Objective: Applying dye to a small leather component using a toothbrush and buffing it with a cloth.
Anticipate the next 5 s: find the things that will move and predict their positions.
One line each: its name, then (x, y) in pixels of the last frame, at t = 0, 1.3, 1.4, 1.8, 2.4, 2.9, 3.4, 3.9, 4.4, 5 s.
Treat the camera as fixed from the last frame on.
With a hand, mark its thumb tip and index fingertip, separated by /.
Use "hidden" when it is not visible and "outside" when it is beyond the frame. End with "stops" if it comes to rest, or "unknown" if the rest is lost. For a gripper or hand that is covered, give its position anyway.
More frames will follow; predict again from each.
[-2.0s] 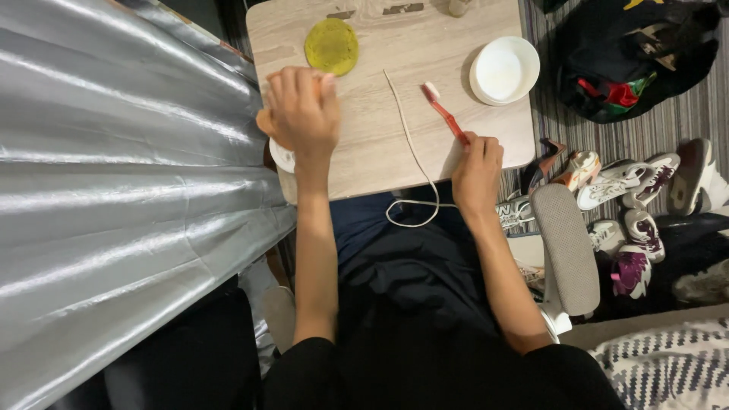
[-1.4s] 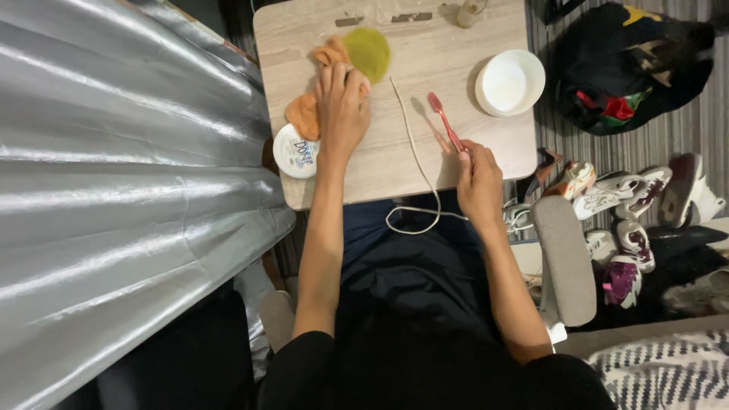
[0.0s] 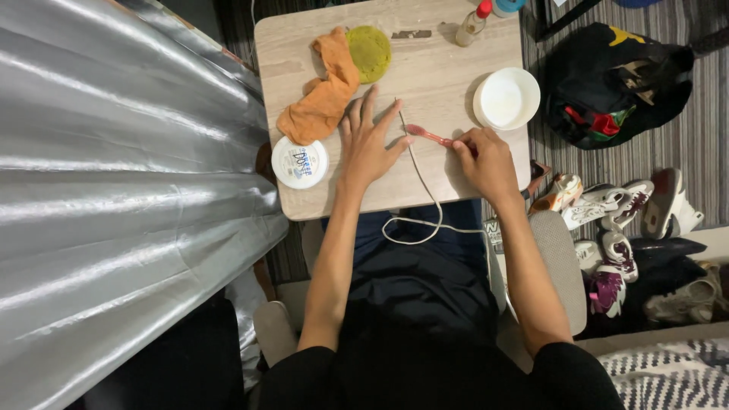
red toothbrush: (437, 139) (431, 136) (427, 124) (429, 147) (422, 140) (425, 144) (421, 135) (422, 131) (426, 141) (427, 140)
right hand: (456, 144)/(460, 143) (447, 143)/(455, 141) (442, 132)/(450, 127) (445, 159)/(454, 157) (441, 161)/(434, 149) (442, 163)/(435, 154) (438, 151)/(430, 144) (439, 145)/(430, 135) (450, 153)/(438, 143) (449, 153)/(436, 142)

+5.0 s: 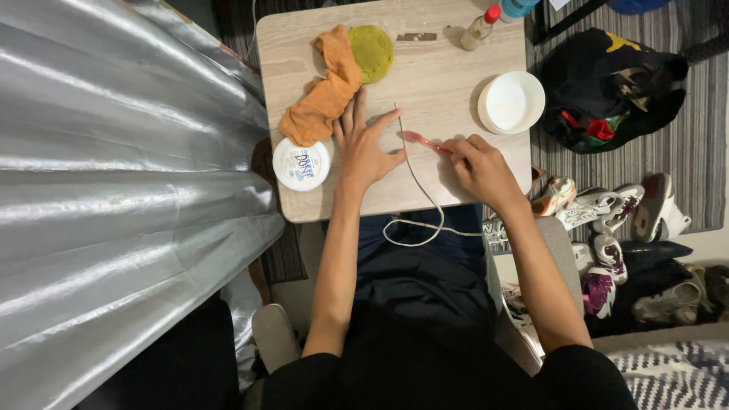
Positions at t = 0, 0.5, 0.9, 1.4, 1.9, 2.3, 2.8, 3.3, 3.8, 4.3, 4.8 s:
red toothbrush: (432, 145) (431, 149) (431, 150) (427, 130) (425, 136) (438, 145) (522, 105) (515, 109) (524, 111) (484, 122) (429, 153)
right hand: (453, 158)/(441, 147) (450, 158)/(437, 149) (451, 161)/(438, 150) (447, 142)/(435, 130) (445, 146)/(432, 134) (460, 163)/(447, 151) (533, 134)/(530, 120) (525, 139)/(521, 124) (534, 139)/(529, 126) (505, 159)/(493, 136) (446, 170)/(438, 158)

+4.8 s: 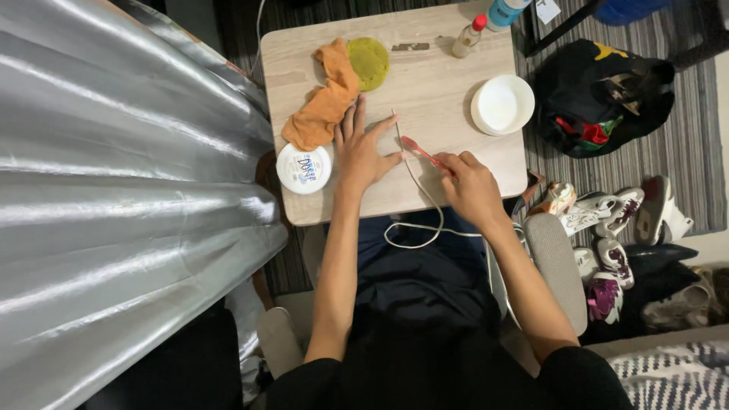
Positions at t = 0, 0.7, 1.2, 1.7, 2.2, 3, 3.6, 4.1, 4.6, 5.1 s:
red toothbrush: (427, 156) (419, 141) (423, 156) (419, 160) (413, 143) (410, 144) (410, 141) (418, 162) (411, 145) (412, 145)
white cord: (440, 211) (439, 209) (439, 210) (436, 209) (438, 212) (419, 184) (421, 184) (426, 193) stops
right hand: (443, 172)/(436, 160) (435, 158)/(427, 148) (440, 173)/(434, 165) (435, 180)/(430, 171) (429, 164)/(425, 153) (425, 168)/(421, 156) (424, 165)/(421, 152) (431, 186)/(427, 172) (427, 167)/(422, 155) (425, 166)/(422, 156)

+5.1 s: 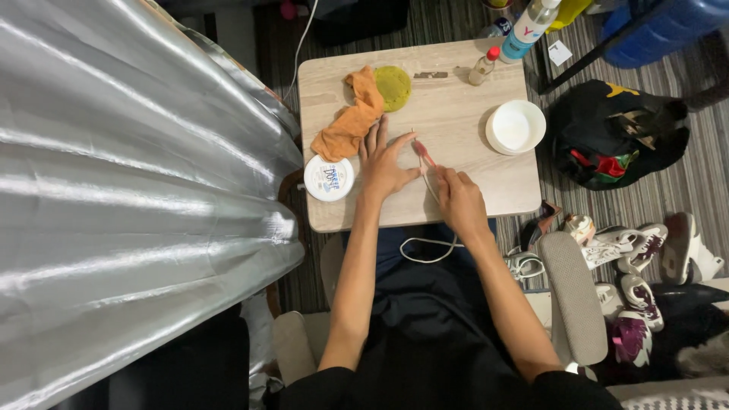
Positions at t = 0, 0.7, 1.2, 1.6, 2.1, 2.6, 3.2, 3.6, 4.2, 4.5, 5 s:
white cord: (439, 204) (435, 198) (436, 199) (434, 197) (437, 200) (444, 212) (449, 220) stops
right hand: (442, 180)/(439, 171) (440, 187)/(437, 178) (441, 191)/(436, 181) (438, 175)/(435, 166) (443, 187)/(439, 177) (447, 190)/(442, 180) (449, 191)/(442, 180) (459, 163)/(451, 154) (464, 161)/(453, 155) (468, 162)/(457, 158) (468, 166)/(455, 159)

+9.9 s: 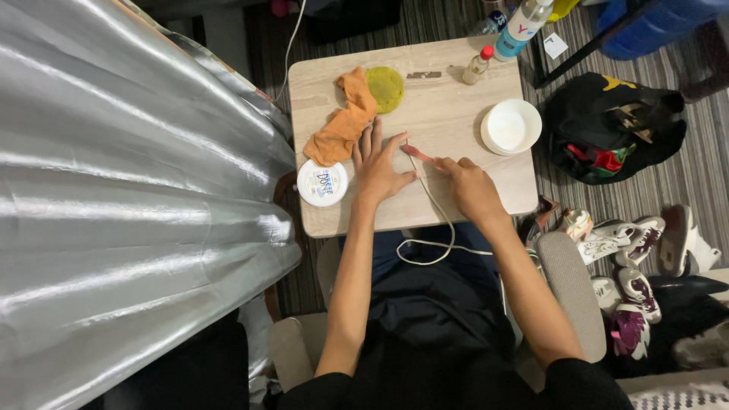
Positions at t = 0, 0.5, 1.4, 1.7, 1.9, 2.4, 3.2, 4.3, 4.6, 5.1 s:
white cord: (451, 225) (451, 226) (449, 226) (450, 226) (449, 226) (449, 227) (449, 227) (448, 227) (449, 227) (436, 211)
right hand: (452, 175)/(439, 165) (448, 173)/(439, 167) (456, 173)/(442, 167) (451, 157)/(441, 154) (450, 166)/(440, 159) (449, 160)/(437, 154) (446, 161)/(438, 154) (444, 181)/(435, 173) (438, 174)/(430, 163) (438, 182)/(430, 170)

